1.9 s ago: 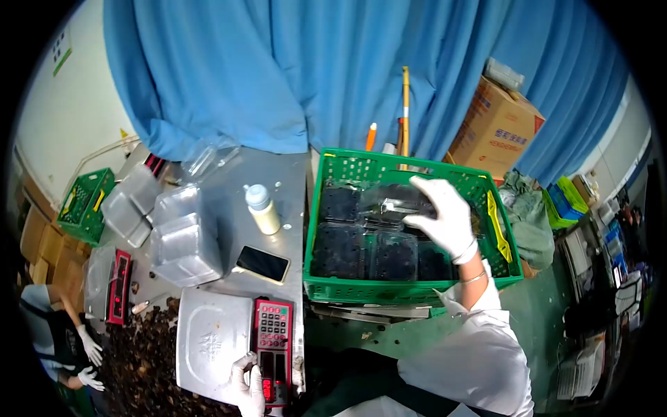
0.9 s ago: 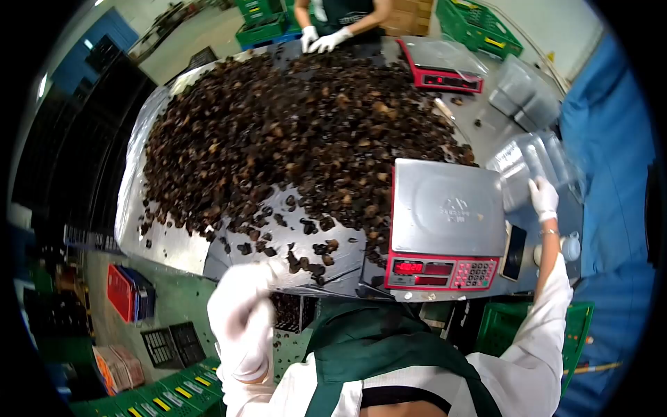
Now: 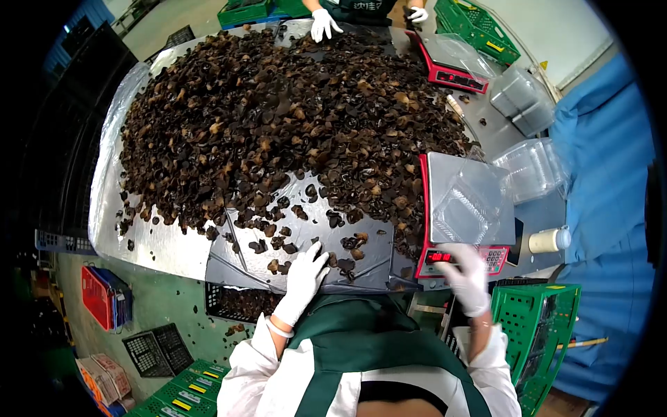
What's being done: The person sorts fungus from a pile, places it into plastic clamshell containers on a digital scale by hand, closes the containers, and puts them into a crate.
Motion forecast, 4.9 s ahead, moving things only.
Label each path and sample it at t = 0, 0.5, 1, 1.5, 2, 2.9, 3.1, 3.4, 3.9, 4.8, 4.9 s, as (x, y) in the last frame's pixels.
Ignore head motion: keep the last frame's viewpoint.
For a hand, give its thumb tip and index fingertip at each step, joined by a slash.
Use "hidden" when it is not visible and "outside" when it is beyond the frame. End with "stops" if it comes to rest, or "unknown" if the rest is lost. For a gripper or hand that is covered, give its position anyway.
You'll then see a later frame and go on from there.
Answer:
handful of dark fungus: (350, 253) (323, 260) (347, 255) (485, 209) (460, 211) stops
left hand: (326, 269)/(324, 251) (303, 265)/(305, 255) (337, 263)/(340, 243) (340, 250)/(332, 246) (341, 188)/(338, 170) (264, 221)/(263, 217) (200, 260)/(202, 258) (209, 277)/(198, 268) (304, 259)/(306, 258) (289, 263)/(284, 251) (307, 263)/(303, 241)
right hand: (437, 268)/(442, 248) (325, 279)/(321, 249) (354, 235)/(335, 239) (499, 197)/(490, 193) (375, 204)/(401, 166) (350, 247)/(352, 217) (355, 269)/(342, 251) (372, 256)/(371, 249) (357, 261)/(360, 251) (381, 247)/(389, 219) (380, 255)/(384, 230)

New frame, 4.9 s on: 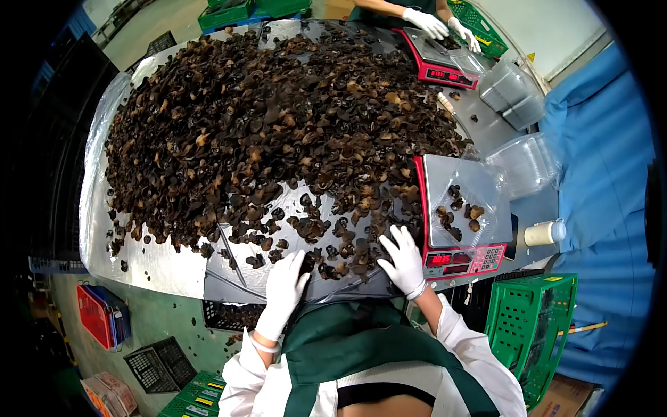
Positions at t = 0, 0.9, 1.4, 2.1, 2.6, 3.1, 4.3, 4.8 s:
handful of dark fungus: (347, 257) (350, 264) (382, 243) (478, 222) (472, 227) stops
handful of dark fungus: hidden hidden hidden hidden hidden (347, 263) (347, 263) (361, 260)
left hand: (307, 275)/(302, 254) (329, 275)/(331, 264) (315, 230)/(335, 221) (366, 237)/(366, 225) (282, 236)/(285, 230) (281, 253)/(285, 256) (327, 264)/(326, 253) (325, 253)/(330, 247)
right hand: (380, 262)/(383, 237) (361, 244)/(355, 235) (405, 228)/(384, 216) (496, 216)/(496, 207) (345, 248)/(342, 235) (384, 218)/(381, 204) (367, 238)/(370, 234) (362, 243)/(356, 242)

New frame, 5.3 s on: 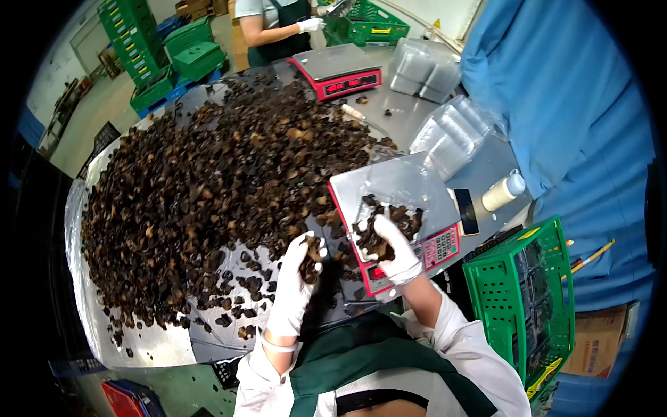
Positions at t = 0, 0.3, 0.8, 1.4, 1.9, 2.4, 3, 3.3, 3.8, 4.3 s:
handful of dark fungus: (369, 242) (391, 213) (392, 222) (392, 222) (392, 222) (392, 222) hidden hidden hidden hidden
handful of dark fungus: hidden hidden hidden (320, 288) (325, 293) (317, 299) (363, 255) (384, 213) stops
left hand: (302, 244)/(308, 234) (371, 198)/(373, 192) (374, 204)/(371, 199) (274, 278)/(269, 271) (316, 312)/(314, 296) (299, 309)/(300, 297) (314, 254)/(317, 244) (369, 212)/(371, 203) (300, 240)/(301, 231) (313, 279)/(308, 274)
right hand: (373, 239)/(364, 231) (412, 199)/(407, 200) (429, 186)/(419, 191) (328, 234)/(321, 228) (332, 279)/(318, 267) (326, 304)/(315, 293) (375, 237)/(354, 233) (397, 210)/(393, 198) (463, 209)/(456, 204) (407, 250)/(411, 212)

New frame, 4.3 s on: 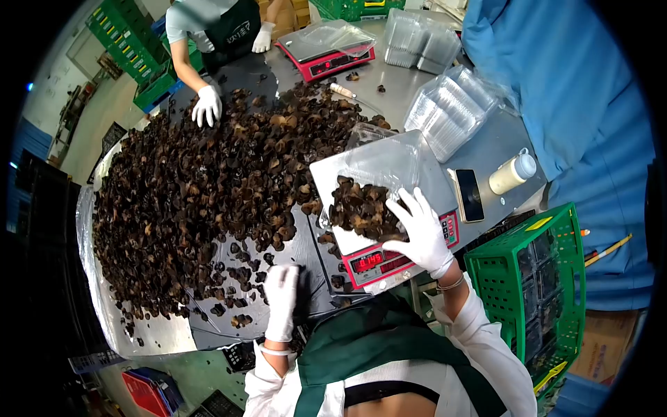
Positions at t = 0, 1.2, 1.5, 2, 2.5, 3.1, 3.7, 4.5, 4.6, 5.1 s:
clear plastic clamshell container: (372, 193) (372, 193) (372, 193) (372, 193) (369, 210) (367, 211) (368, 212) (389, 267) (411, 266) (577, 335)
left hand: (295, 272)/(291, 265) (317, 250)/(317, 246) (309, 230)/(313, 226) (284, 205)/(287, 198) (318, 227)/(326, 220) (328, 248)/(328, 242) (322, 231)/(324, 231) (336, 240)/(336, 234) (366, 230)/(363, 213) (442, 241)/(443, 227)
right hand: (388, 244)/(391, 202) (335, 297)/(331, 294) (359, 263)/(354, 252) (447, 194)/(442, 182) (411, 210)/(418, 188) (414, 227)/(408, 231) (410, 219)/(420, 197) (437, 247)/(443, 225) (459, 257)/(473, 231) (584, 339)/(596, 337)

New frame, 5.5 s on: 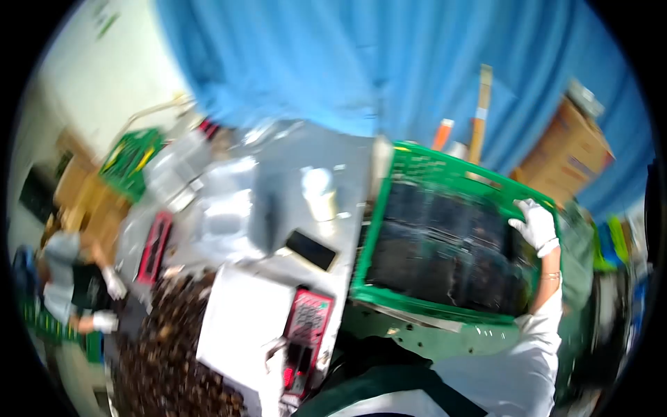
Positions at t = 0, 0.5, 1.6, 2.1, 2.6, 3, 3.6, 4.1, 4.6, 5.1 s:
clear plastic clamshell container: (229, 208) (231, 211) (241, 329) stops
left hand: (282, 352)/(280, 344) (291, 411)/(286, 407) outside outside outside outside outside outside outside outside
right hand: (510, 222)/(516, 205) (240, 241)/(249, 236) outside outside outside outside outside outside outside outside

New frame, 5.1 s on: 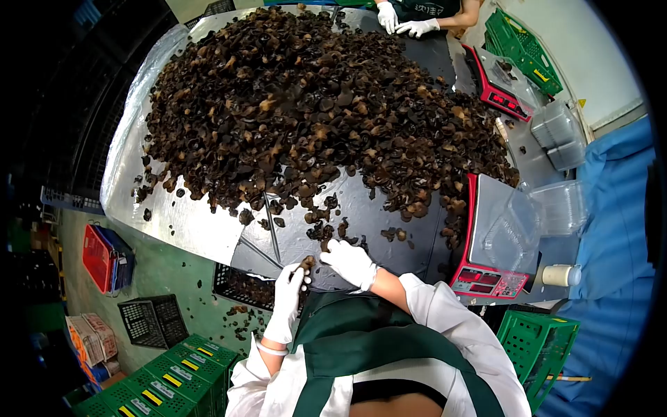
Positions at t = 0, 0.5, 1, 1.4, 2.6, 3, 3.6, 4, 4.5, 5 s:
handful of dark fungus: (318, 259) (374, 256) (527, 248) (510, 250) stops
left hand: (302, 269)/(304, 266) (372, 273)/(373, 252) (329, 210)/(327, 197) (388, 268)/(392, 239) (285, 201)/(268, 178) (340, 123)/(324, 101) (360, 166)/(340, 133) (373, 207)/(368, 174) (356, 269)/(360, 251) (366, 271)/(371, 245)
right hand: (330, 267)/(325, 259) (378, 240)/(362, 240) (536, 240)/(536, 235) (445, 257)/(454, 235) (399, 154)/(422, 120) (384, 109)/(404, 70) (354, 149)/(353, 117) (383, 197)/(382, 161) (402, 260)/(399, 234) (380, 275)/(386, 247)

